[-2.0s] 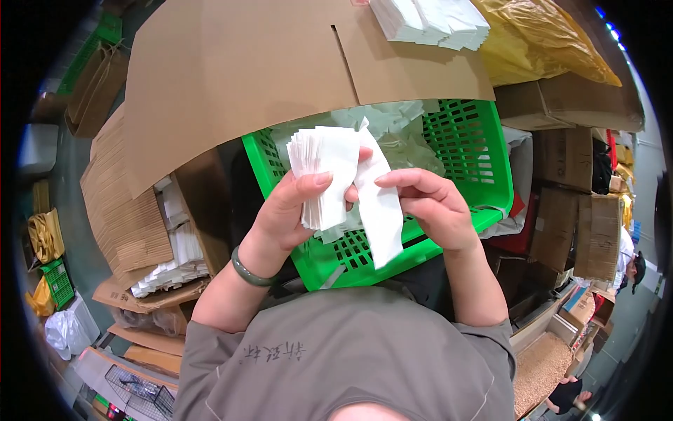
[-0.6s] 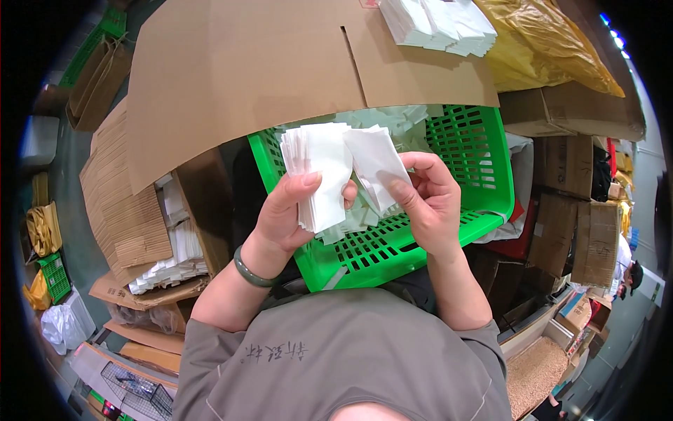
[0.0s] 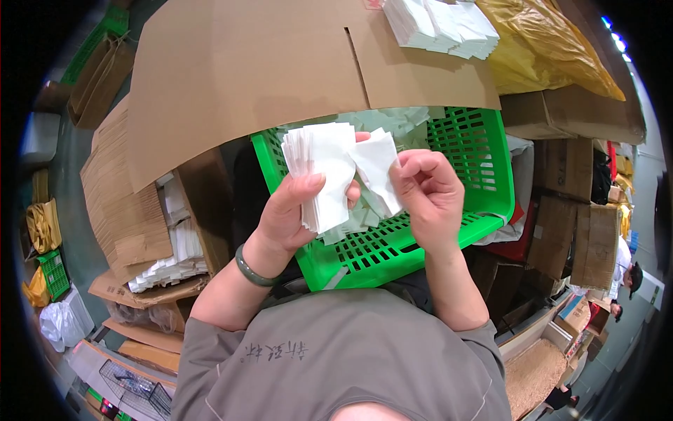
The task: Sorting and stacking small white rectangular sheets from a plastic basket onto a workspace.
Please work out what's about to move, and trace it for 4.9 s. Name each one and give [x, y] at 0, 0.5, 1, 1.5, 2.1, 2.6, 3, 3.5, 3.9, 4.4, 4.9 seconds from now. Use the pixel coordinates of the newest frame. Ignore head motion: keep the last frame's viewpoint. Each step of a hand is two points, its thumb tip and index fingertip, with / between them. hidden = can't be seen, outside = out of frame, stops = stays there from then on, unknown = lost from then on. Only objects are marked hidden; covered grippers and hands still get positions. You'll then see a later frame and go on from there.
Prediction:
stack of white sheets: [320, 173] [315, 167] [313, 166] [316, 160] [304, 158] [308, 158] [322, 161] [309, 159] [313, 163] [336, 179] [320, 170]
white rectangular sheet: [379, 172] [342, 154] hidden hidden hidden hidden hidden hidden hidden hidden hidden
few white rectangular sheets: hidden hidden hidden hidden hidden [386, 179] [416, 144] [357, 173] [368, 176] [379, 200] [362, 123]
left hand: [319, 175]/[358, 139] [314, 157]/[342, 136] [322, 160]/[349, 139] [331, 158]/[350, 137] [311, 158]/[324, 127] [322, 155]/[336, 133] [345, 162]/[348, 144] [336, 170]/[344, 141] [344, 178]/[344, 145] [362, 196]/[371, 164] [326, 152]/[351, 144]
right hand: [403, 168]/[403, 166] [360, 164]/[351, 143] [339, 173]/[335, 148] [355, 173]/[355, 129] [377, 212]/[383, 193] [390, 190]/[393, 179] [419, 160]/[402, 144] [364, 195]/[363, 170] [370, 195]/[366, 185] [382, 174]/[379, 154] [388, 175]/[397, 169]

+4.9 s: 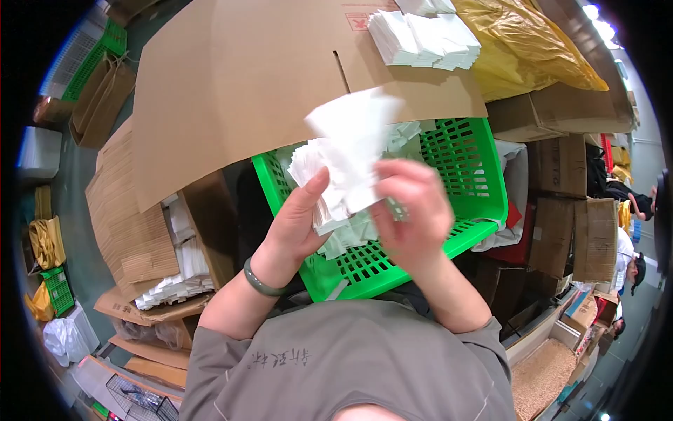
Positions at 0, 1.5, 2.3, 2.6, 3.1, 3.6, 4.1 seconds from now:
stack of white sheets: [319, 187] [325, 180] [322, 173] [312, 146] [289, 98] [299, 80] [318, 86]
left hand: [323, 171]/[348, 161] [326, 174]/[349, 161] [334, 178]/[326, 131] [306, 154]/[305, 104] [281, 97]/[293, 72] [292, 98]/[303, 56] [308, 95]/[309, 72]
right hand: [381, 190]/[389, 184] [369, 201]/[361, 176] [335, 206]/[330, 174] [333, 165]/[340, 130] [305, 106]/[308, 93] [305, 65]/[318, 51] [351, 56]/[331, 60]

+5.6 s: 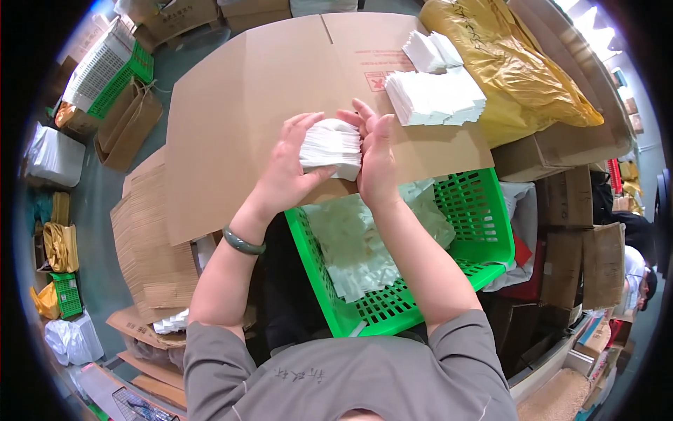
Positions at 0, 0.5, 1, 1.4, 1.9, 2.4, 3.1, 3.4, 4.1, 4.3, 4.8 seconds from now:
stack of white sheets: [331, 148] [330, 151] [330, 143] [366, 113] [395, 49] hidden hidden hidden hidden hidden hidden
white rectangular sheet: hidden hidden hidden hidden hidden hidden hidden [386, 228] [330, 224] stops
left hand: [331, 167]/[323, 116] [323, 165]/[322, 126] [317, 156]/[301, 105] [365, 115]/[361, 97] [393, 46]/[387, 49] [412, 41]/[412, 46] [365, 233]/[366, 223] [372, 230]/[369, 211] [316, 205]/[345, 190] [310, 204]/[337, 187] [323, 209]/[342, 190]
right hand: [396, 115]/[357, 104] [341, 161]/[349, 116] [346, 158]/[346, 133] [382, 137]/[379, 127] [428, 225]/[431, 214] [437, 220]/[439, 214] [389, 246]/[374, 237] [395, 241]/[387, 229] [371, 234]/[369, 228] [356, 270]/[353, 256] [354, 262]/[354, 256]

